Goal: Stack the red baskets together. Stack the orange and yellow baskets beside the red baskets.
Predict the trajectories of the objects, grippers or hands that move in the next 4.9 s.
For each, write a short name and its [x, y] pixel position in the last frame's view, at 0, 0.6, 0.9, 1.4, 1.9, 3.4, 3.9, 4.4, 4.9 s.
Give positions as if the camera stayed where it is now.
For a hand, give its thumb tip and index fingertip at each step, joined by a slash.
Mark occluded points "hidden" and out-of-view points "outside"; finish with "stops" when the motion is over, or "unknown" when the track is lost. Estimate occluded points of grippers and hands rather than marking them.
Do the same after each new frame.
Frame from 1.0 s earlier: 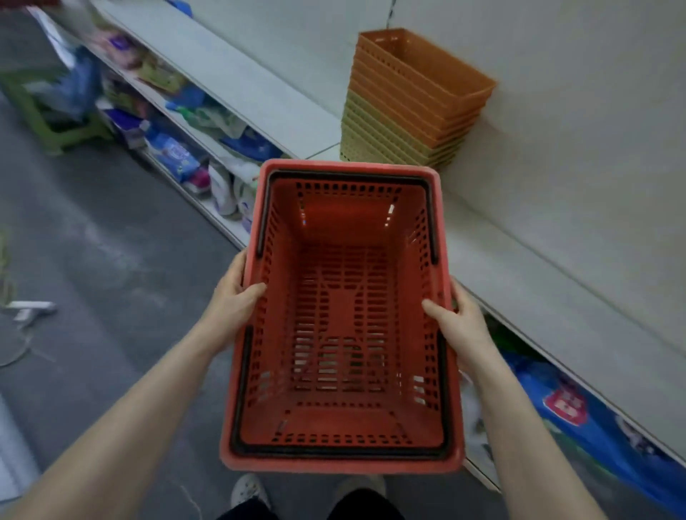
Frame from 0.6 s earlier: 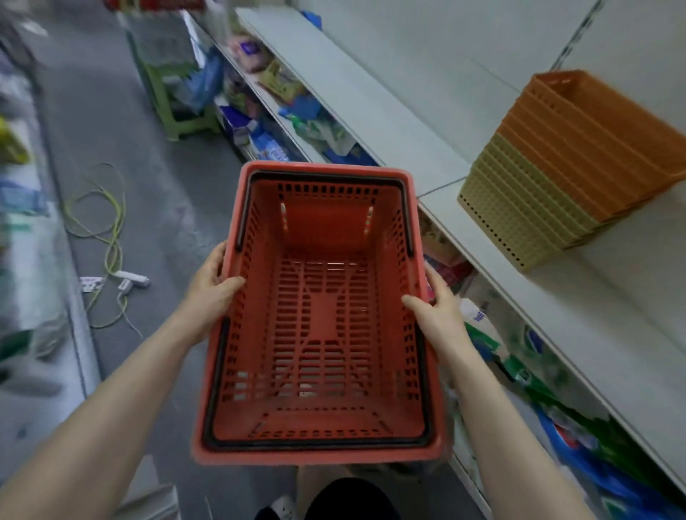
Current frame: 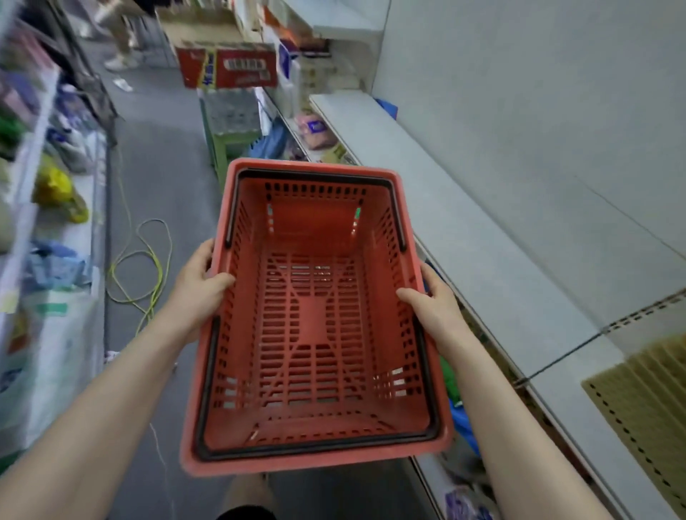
stack of red shopping baskets: [314, 318] [275, 53] outside [336, 1] outside stops
left hand: [229, 281]/[237, 242] [248, 80]/[256, 56] [287, 26]/[293, 9] [330, 28]/[331, 22] [320, 25]/[331, 20] [348, 67]/[360, 60] [435, 215]/[453, 217] [600, 319]/[639, 306] [681, 382]/outside
right hand: [400, 293]/[400, 257] [362, 102]/[364, 99] [388, 45]/[385, 48] [404, 54]/[403, 51] [364, 27]/[378, 19] [375, 110]/[391, 107] [449, 322]/[481, 330] outside outside

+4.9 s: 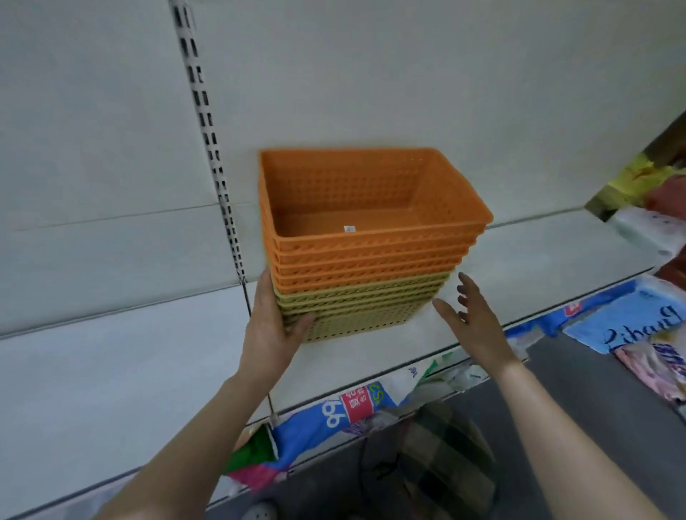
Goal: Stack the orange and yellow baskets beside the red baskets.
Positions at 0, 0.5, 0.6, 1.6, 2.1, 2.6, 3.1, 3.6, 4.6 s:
stack of orange and yellow baskets: [364, 244] [362, 236] [363, 233] outside hidden hidden hidden hidden hidden
left hand: [314, 311]/[282, 263] [328, 310]/[289, 276] [327, 310]/[287, 276] unknown
right hand: [435, 300]/[459, 271] [420, 282]/[424, 254] [421, 279]/[421, 254] [164, 315]/[179, 197] unknown

